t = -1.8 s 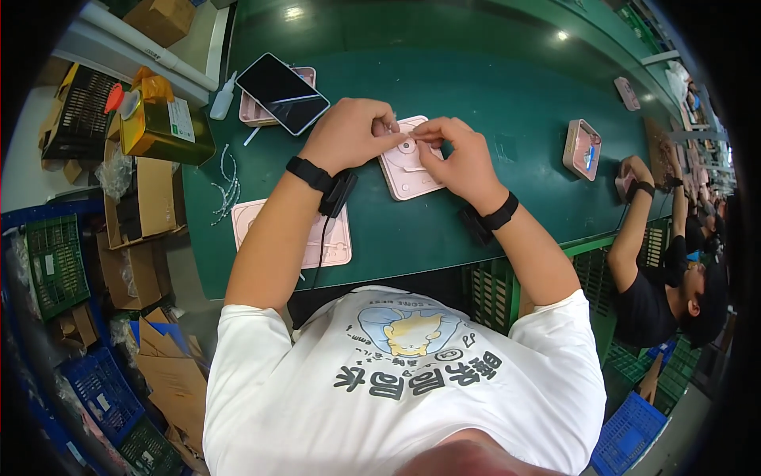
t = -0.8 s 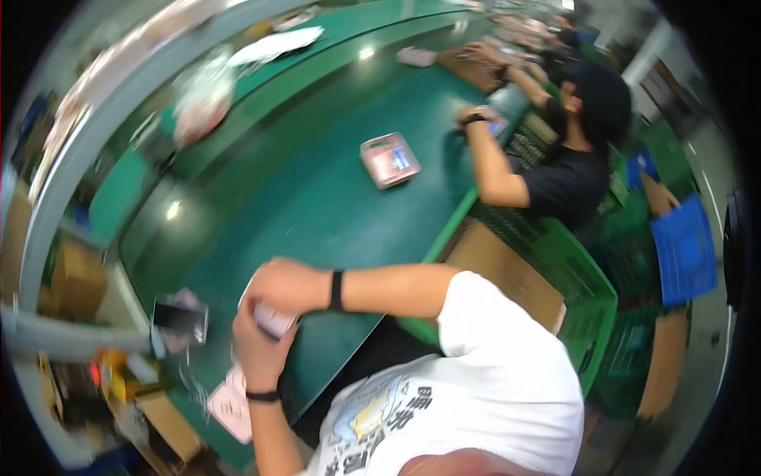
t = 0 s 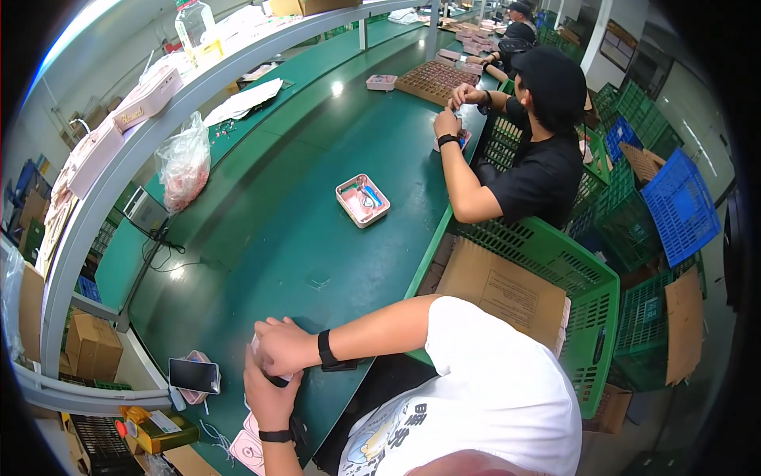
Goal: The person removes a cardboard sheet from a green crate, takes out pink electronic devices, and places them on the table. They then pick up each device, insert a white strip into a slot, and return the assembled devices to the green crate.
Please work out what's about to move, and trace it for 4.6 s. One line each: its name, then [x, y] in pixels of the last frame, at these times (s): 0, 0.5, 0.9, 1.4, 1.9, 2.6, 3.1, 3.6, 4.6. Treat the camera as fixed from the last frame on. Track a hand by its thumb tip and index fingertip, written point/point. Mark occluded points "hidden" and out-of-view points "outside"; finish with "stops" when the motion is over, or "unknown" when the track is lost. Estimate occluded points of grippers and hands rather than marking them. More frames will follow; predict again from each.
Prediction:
pink square electronic device: [269, 358] [279, 356] [279, 356] [279, 355] [275, 360] [275, 359] [274, 368] [271, 355] [354, 205]
pink square electronic device: [256, 427] [256, 427] [256, 427] [256, 427] [256, 427] [256, 427] [256, 427] [256, 427] [279, 398]
left hand: [300, 372]/[247, 346] [296, 378]/[257, 352] [295, 378]/[265, 355] [293, 379]/[270, 354] [281, 381]/[267, 359] [273, 365]/[268, 364] [276, 367]/[258, 355] [271, 365]/[259, 346] [318, 403]/[259, 376]
right hand: [272, 366]/[274, 356] [277, 353]/[281, 349] [279, 352]/[281, 347] [275, 351]/[274, 343] [278, 352]/[278, 340] [283, 360]/[285, 348] [286, 358]/[282, 350] [276, 356]/[251, 332] [297, 269]/[300, 251]

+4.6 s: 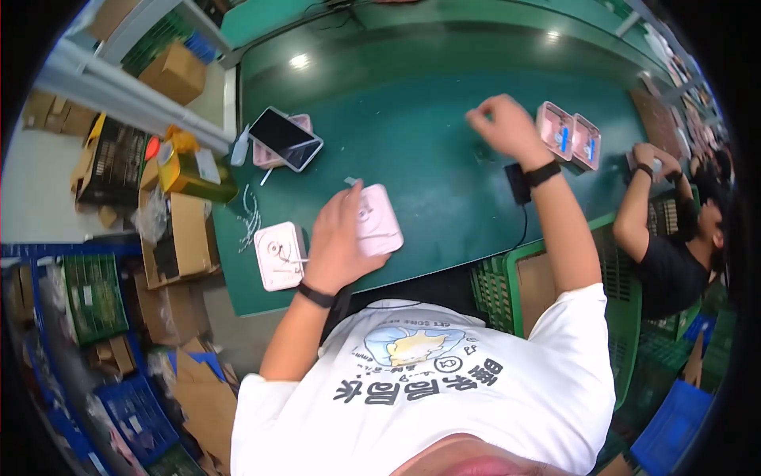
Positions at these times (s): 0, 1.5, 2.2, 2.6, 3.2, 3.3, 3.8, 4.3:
pink square electronic device: [372, 221] [384, 206] [382, 204] [383, 206] [388, 205] [386, 206] [381, 206] [379, 206]
left hand: [382, 253]/[355, 184] [398, 241]/[347, 179] [398, 238]/[351, 179] [399, 240]/[351, 180] [390, 188]/[381, 185] [383, 183]/[376, 184] [368, 199]/[360, 199] [382, 224]/[371, 213]
right hand: [468, 129]/[480, 118] [395, 193]/[395, 186] [390, 188]/[392, 180] [395, 193]/[393, 182] [390, 191]/[386, 170] [390, 191]/[387, 172] [399, 195]/[382, 187] [393, 197]/[376, 192]

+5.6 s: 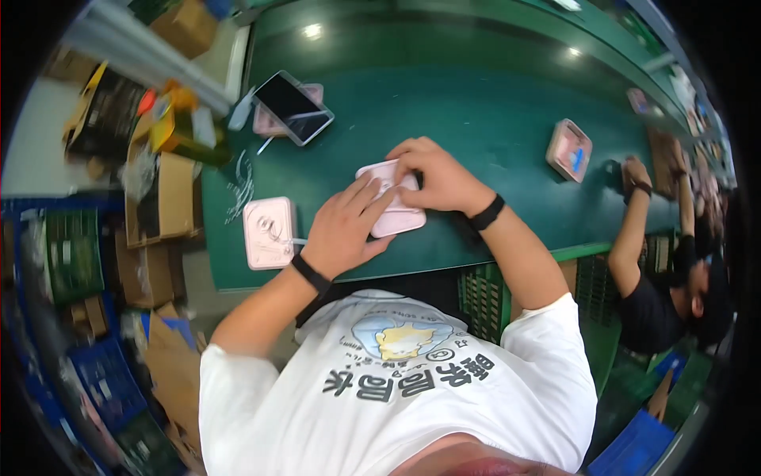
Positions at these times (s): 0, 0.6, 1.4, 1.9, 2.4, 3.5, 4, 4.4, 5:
pink square electronic device: [391, 198] [383, 210] [391, 210] [413, 156] [544, 137] stops
pink square electronic device: [269, 233] [269, 233] [269, 233] [269, 233] [283, 238] [396, 195] stops
left hand: [387, 238]/[394, 195] [373, 215]/[374, 203] [377, 244]/[382, 190] [334, 202]/[334, 175] [281, 264]/[253, 208] [393, 191]/[385, 163] [394, 174]/[387, 171] [398, 196]/[375, 162] [400, 197]/[377, 162]
right hand: [403, 193]/[401, 181] [386, 214]/[397, 200] [399, 197]/[401, 189] [390, 191]/[398, 135] [516, 128]/[536, 113] [407, 184]/[409, 172] [402, 173]/[399, 162] [403, 171]/[406, 165] [412, 178]/[417, 172]

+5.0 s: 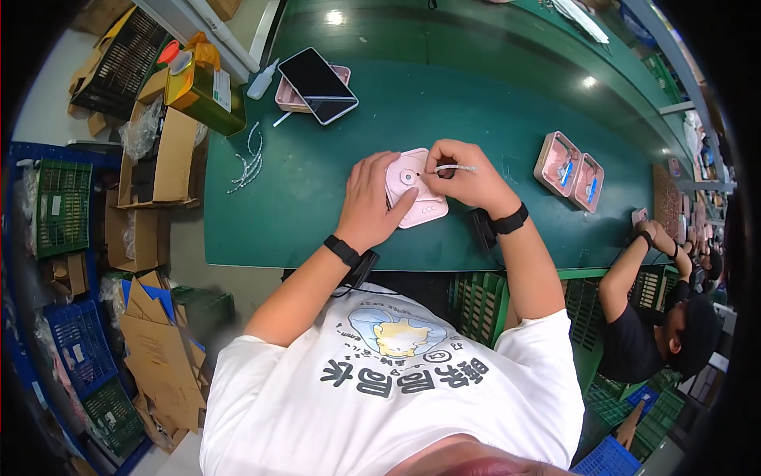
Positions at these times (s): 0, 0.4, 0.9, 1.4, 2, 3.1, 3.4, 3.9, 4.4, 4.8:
right hand: [427, 176]/[433, 171] [428, 180]/[433, 173] [422, 177]/[427, 169] [427, 175]/[430, 169] [428, 173]/[430, 165] [424, 172]/[428, 166] [422, 173]/[426, 164] [422, 172]/[417, 156] [422, 175]/[418, 164] [424, 181]/[410, 167]

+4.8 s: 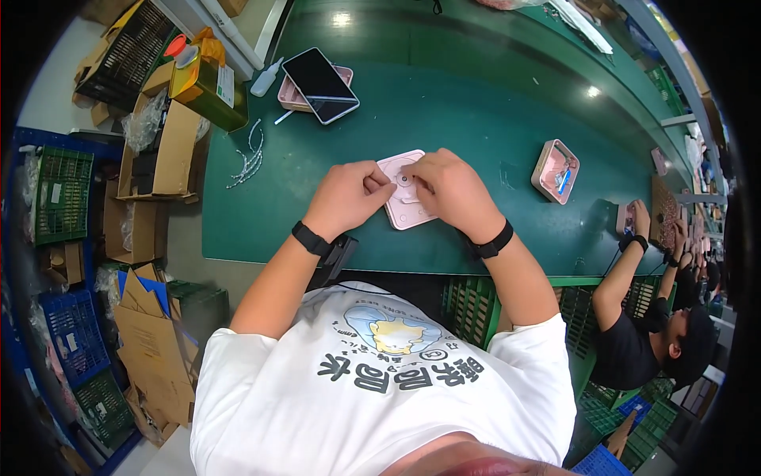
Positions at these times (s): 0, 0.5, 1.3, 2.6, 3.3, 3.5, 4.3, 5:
pink square electronic device: [408, 189] [405, 189] [408, 190] [408, 189] [399, 193] [396, 197] stops
left hand: [390, 188]/[382, 184] [406, 228]/[406, 191] [390, 226]/[405, 183] [393, 223]/[409, 182] [393, 202]/[390, 196] [395, 193]/[389, 175] [400, 196]/[393, 158] [398, 219]/[397, 171]
right hand: [421, 184]/[409, 169] [420, 183]/[408, 174] [421, 190]/[426, 180] [421, 183]/[424, 173] [417, 200]/[425, 190] [417, 200]/[427, 189] [417, 197]/[410, 188] [411, 199]/[408, 191]

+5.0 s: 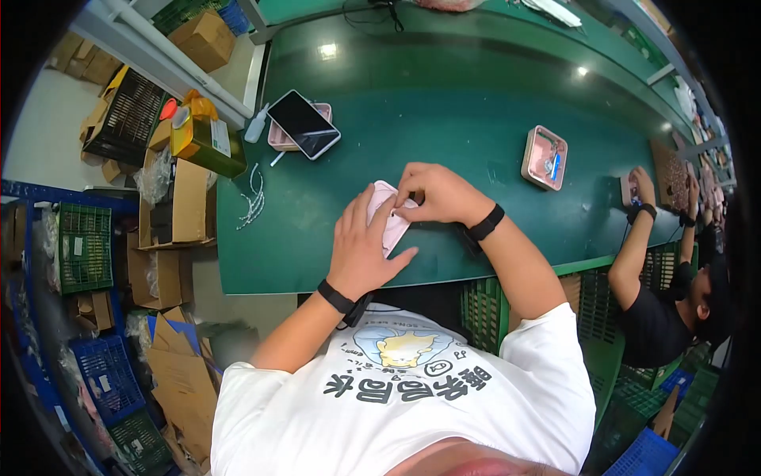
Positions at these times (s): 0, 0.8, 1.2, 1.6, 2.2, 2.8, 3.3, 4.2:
pink square electronic device: [388, 218] [494, 146] [549, 155] stops
brown cardboard sheet: [568, 289] [568, 289] [568, 289] [568, 289] [513, 344] [574, 405] outside hidden
left hand: [397, 235]/[386, 190] [363, 208]/[384, 208] [375, 223]/[385, 212] [378, 238]/[385, 229] [391, 244]/[392, 234] [425, 274]/[432, 262] [429, 260]/[435, 249] [424, 279]/[428, 274]
right hand: [406, 214]/[402, 206] [476, 149]/[511, 132] [453, 140]/[464, 126] [658, 315]/[635, 326] [512, 403]/[508, 402] [585, 447]/[593, 449] outside [556, 298]/[563, 296]

